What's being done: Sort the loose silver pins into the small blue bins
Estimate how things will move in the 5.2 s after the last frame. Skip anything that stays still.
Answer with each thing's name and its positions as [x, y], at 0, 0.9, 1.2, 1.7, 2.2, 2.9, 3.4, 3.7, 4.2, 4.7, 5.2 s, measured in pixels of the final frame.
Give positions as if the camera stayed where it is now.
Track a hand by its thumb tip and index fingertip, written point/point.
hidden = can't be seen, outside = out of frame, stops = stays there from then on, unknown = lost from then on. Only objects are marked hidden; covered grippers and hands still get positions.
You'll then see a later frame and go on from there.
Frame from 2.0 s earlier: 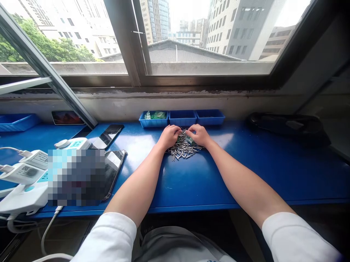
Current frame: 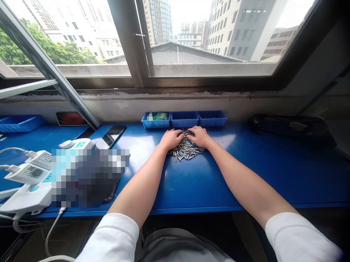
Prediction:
right hand: [187, 136]/[187, 131] [190, 131]/[188, 133] [189, 131]/[188, 132] [190, 129]/[189, 129] [192, 128]/[191, 128] [194, 129]/[198, 119] [187, 137]/[185, 135] stops

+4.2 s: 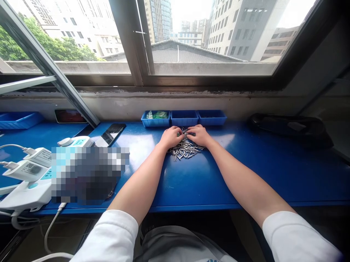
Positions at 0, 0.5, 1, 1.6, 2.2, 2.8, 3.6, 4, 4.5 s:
silver pin: hidden hidden hidden [185, 131] [187, 127] [206, 111] hidden hidden hidden
left hand: [183, 135]/[182, 135] [183, 135]/[183, 136] [184, 135]/[182, 137] [185, 131]/[185, 132] [184, 129]/[187, 128] [170, 128]/[169, 131] [183, 132]/[180, 130] [184, 134]/[182, 131] [185, 134]/[183, 133]
right hand: [187, 136]/[185, 134] [188, 135]/[186, 136] [188, 135]/[187, 136] [186, 132]/[185, 133] [189, 130]/[188, 128] [201, 124]/[205, 113] [186, 137]/[186, 136] stops

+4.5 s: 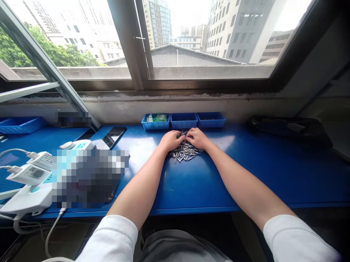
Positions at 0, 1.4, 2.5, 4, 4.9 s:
left hand: [184, 136]/[183, 135] [182, 132]/[184, 132] [168, 132]/[165, 133] [184, 132]/[185, 130] [183, 131]/[185, 130]
right hand: [186, 138]/[186, 140] [188, 131]/[187, 131] [190, 135]/[190, 122] [186, 134]/[184, 133] [188, 131]/[187, 132]

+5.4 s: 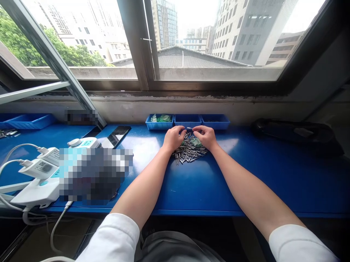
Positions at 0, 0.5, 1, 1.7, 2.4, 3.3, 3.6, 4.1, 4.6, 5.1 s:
silver pin: [189, 129] [208, 117] hidden hidden hidden hidden hidden hidden hidden hidden
silver pin: hidden hidden hidden hidden hidden hidden [191, 132] [190, 132] [191, 131] [211, 116]
left hand: [185, 131]/[185, 129] [176, 133]/[175, 132] [185, 134]/[180, 134] [185, 136]/[184, 136] [185, 136]/[183, 137] [186, 135]/[186, 135] [189, 135]/[190, 135] [187, 133]/[189, 131] [187, 132]/[187, 128] [176, 132]/[175, 131]
right hand: [195, 132]/[193, 130] [204, 131]/[208, 119] [199, 131]/[198, 124] [191, 135]/[192, 130] [188, 139]/[189, 138] [189, 137]/[190, 139] [191, 132]/[193, 136] [192, 132]/[193, 134] [194, 131]/[194, 131] [208, 127]/[210, 119]

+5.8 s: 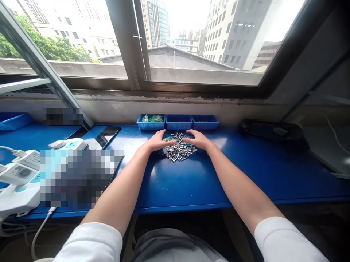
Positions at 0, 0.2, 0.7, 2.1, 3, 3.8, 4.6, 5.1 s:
pile of silver pins: [180, 149] [178, 148] [179, 138] [180, 141] stops
small green circuit board: [170, 140] [168, 142] [177, 136] hidden [174, 135] stops
silver pin: hidden hidden hidden [180, 132] [187, 122] hidden hidden hidden
left hand: [174, 143]/[168, 129] [170, 160]/[167, 132] [182, 146]/[178, 133] [179, 133]/[180, 133] [170, 128]/[170, 129] [177, 133]/[175, 130] [177, 132]/[175, 132] [180, 132]/[181, 132]
right hand: [183, 140]/[185, 131] [188, 158]/[187, 132] [177, 141]/[177, 134] [182, 128]/[182, 133] [189, 126]/[189, 124] [186, 132]/[185, 131] [184, 136]/[186, 140] [184, 127]/[184, 133]

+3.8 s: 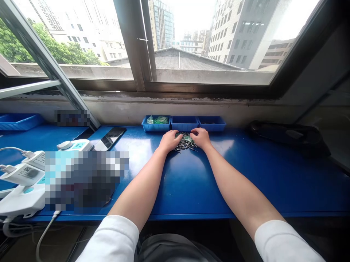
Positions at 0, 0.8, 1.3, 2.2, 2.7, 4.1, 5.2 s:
silver pin: hidden hidden [187, 133] [190, 124] hidden hidden hidden
silver pin: hidden hidden hidden hidden hidden [186, 133] [193, 122]
left hand: [182, 135]/[180, 132] [182, 134]/[180, 133] [185, 134]/[186, 134] [181, 131]/[179, 129] [172, 131]/[174, 132] [183, 133]/[184, 131] [179, 130]/[180, 129]
right hand: [191, 134]/[190, 133] [190, 138]/[192, 142] [189, 129]/[190, 135] [194, 127]/[193, 126] [198, 128]/[201, 120] [189, 134]/[188, 133] [196, 127]/[196, 123]

